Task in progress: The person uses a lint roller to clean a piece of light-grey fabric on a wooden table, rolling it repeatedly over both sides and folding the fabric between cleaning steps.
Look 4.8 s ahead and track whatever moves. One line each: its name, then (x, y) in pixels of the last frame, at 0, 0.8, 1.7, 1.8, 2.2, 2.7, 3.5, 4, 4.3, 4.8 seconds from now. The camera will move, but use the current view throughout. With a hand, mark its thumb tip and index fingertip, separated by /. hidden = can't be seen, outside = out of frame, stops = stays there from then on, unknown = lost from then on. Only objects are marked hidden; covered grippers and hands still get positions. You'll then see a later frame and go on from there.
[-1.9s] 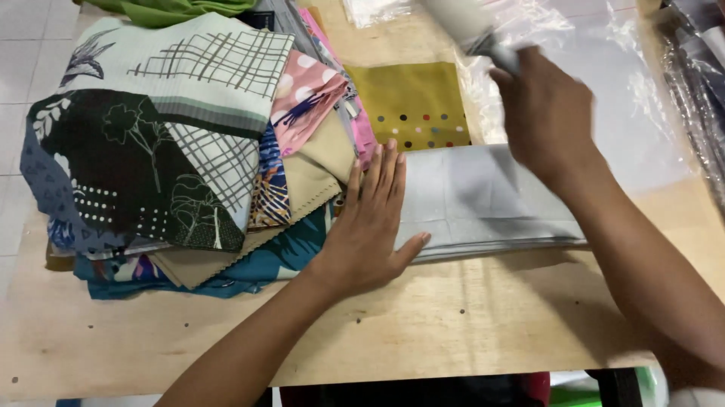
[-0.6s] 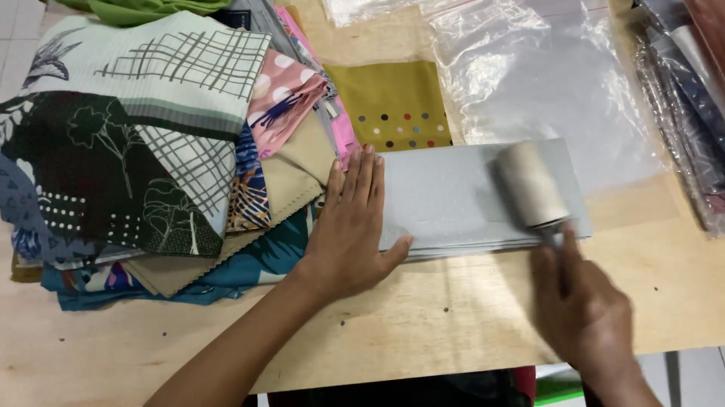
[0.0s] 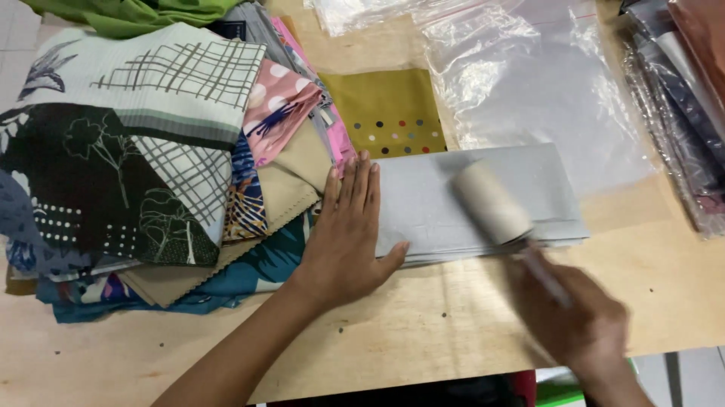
white lint roller with grey handle: (505, 222) (546, 184) (536, 192) (573, 182) (511, 200) (553, 199) (507, 202) (485, 218) (592, 180) (584, 184)
left hand: (411, 243)/(376, 166) (410, 240)/(377, 160) (412, 241)/(378, 163) (410, 240)/(376, 162) (412, 238)/(381, 162) (411, 257)/(422, 187) (413, 264)/(417, 229) stops
right hand: (515, 260)/(527, 253) (558, 244)/(579, 219) (549, 248)/(568, 222) (567, 251)/(600, 221) (540, 263)/(549, 232) (567, 273)/(587, 243) (546, 261)/(556, 231) (534, 274)/(532, 246) (603, 252)/(616, 233) (600, 250)/(605, 241)

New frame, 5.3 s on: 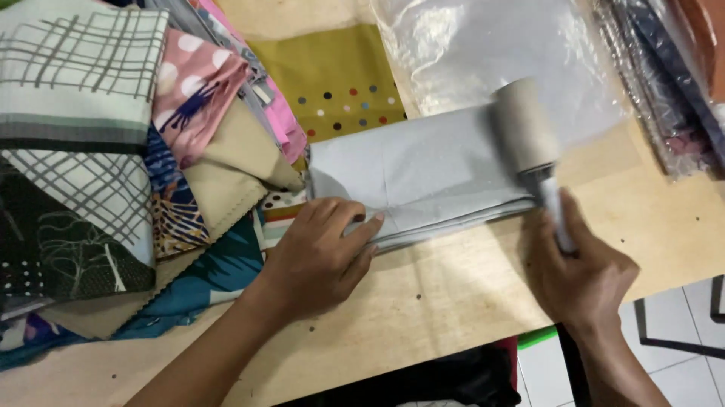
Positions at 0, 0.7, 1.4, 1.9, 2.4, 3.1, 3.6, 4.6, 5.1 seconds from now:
white lint roller with grey handle: (532, 151) (610, 141) (573, 147) (550, 149) (547, 153) (421, 224) (453, 206) (322, 203) (364, 198)
left hand: (374, 246)/(380, 219) (378, 248)/(380, 221) (375, 248)/(380, 223) (373, 249)/(378, 223) (373, 255)/(377, 228) (455, 289)/(464, 287) (451, 257)/(429, 252) (341, 258)/(310, 253) (384, 260)/(352, 250)
right hand: (543, 215)/(566, 193) (607, 231)/(626, 191) (573, 239)/(549, 224) (562, 244)/(539, 235) (546, 236)/(530, 221) (455, 382)/(433, 352) (485, 160)/(475, 110) (485, 165)/(472, 116) (479, 165)/(468, 120)

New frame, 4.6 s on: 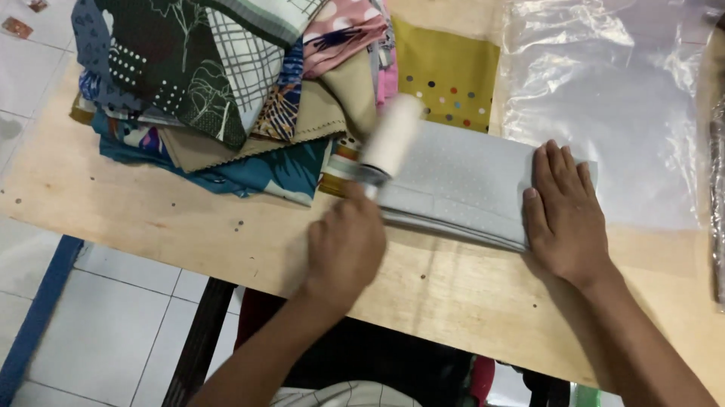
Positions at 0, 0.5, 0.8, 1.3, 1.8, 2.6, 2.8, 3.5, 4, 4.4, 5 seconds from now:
white lint roller with grey handle: (381, 157) (416, 171) (379, 160) (341, 168) (342, 158) (406, 163) (346, 151) (577, 271) (486, 218) (531, 239) (622, 245)
left hand: (372, 208)/(349, 194) (406, 229)/(384, 209) (375, 219)/(351, 210) (338, 221)/(311, 217) (338, 204)/(316, 218) (391, 198)/(376, 206) (340, 190)/(321, 205) (507, 334)/(503, 304) (421, 194)/(419, 115) stops
right hand: (533, 191)/(542, 148) (527, 191)/(536, 153) (530, 189)/(538, 148) (531, 190)/(539, 148) (532, 192)/(543, 149) (526, 190)/(536, 151) (528, 190)/(537, 147) (515, 290)/(481, 269) (467, 258)/(488, 259) (506, 251)/(521, 290) (609, 269)/(589, 294)

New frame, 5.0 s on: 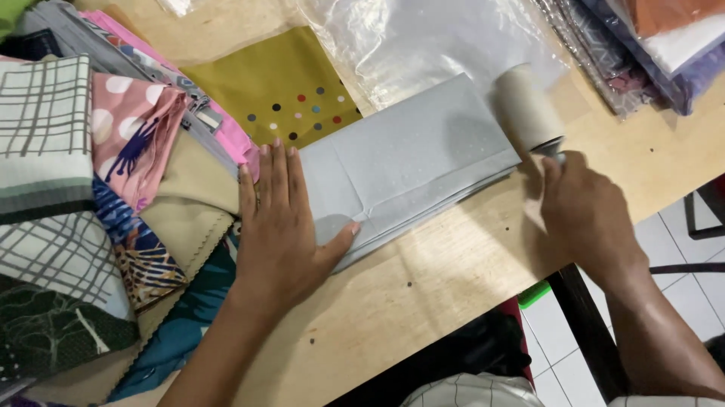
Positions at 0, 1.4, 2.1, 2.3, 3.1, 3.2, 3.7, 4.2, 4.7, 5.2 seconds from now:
white lint roller with grey handle: (538, 129) (503, 134) (534, 119) (444, 172) (454, 162) (482, 139) (431, 182) (508, 130) (494, 137) (497, 132)
left hand: (358, 222)/(292, 148) (353, 239)/(336, 169) (356, 246)/(353, 187) (354, 251)/(363, 205) (358, 262)/(359, 212) stops
right hand: (544, 158)/(542, 184) (519, 189)/(537, 160) (547, 190)/(575, 155) (491, 221)/(494, 185) (496, 210)/(518, 177) (521, 192)/(549, 180) (464, 257)/(462, 249) (507, 207)/(517, 232) (506, 204)/(527, 250) (515, 201)/(520, 239)

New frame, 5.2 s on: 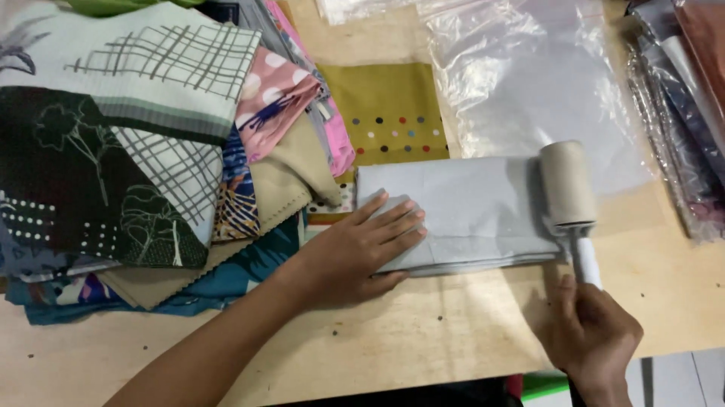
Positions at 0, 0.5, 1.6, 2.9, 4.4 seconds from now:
white lint roller with grey handle: (573, 209) (595, 207) (605, 210) (509, 223) (577, 245)
left hand: (407, 277)/(427, 230) (409, 276)/(427, 230) (408, 276)/(429, 231) (412, 274)/(434, 231) (369, 212)/(390, 174)
right hand: (571, 279)/(563, 316) (579, 274)/(567, 305) (595, 291)/(584, 331) (527, 290)/(550, 327) (592, 356)/(581, 363)

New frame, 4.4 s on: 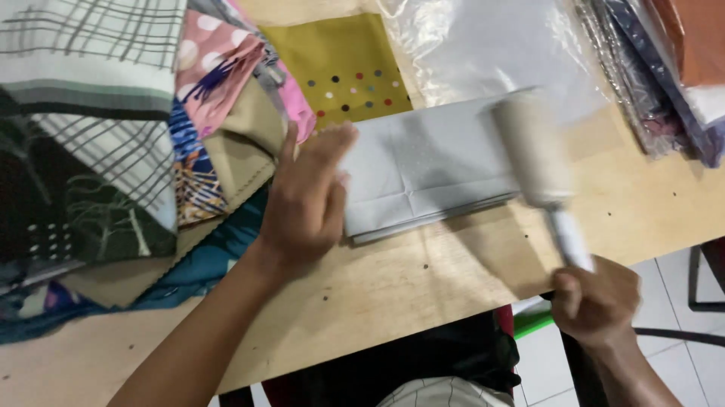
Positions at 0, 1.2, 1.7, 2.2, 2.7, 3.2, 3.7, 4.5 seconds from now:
white lint roller with grey handle: (544, 181) (438, 168) (468, 191) (497, 193) (576, 162) (568, 143) (543, 162) (561, 141)
left hand: (338, 174)/(352, 131) (320, 165)/(349, 128) (346, 171)/(361, 127) (376, 205)/(370, 144) (376, 211)/(368, 149) (383, 218)/(371, 152) stops
right hand: (567, 280)/(559, 290) (493, 189)/(483, 161) (506, 218)/(505, 183) (543, 244)/(538, 206) (595, 227)/(612, 207) (591, 208)/(598, 196) (571, 216)/(581, 199) (597, 198)/(586, 202)

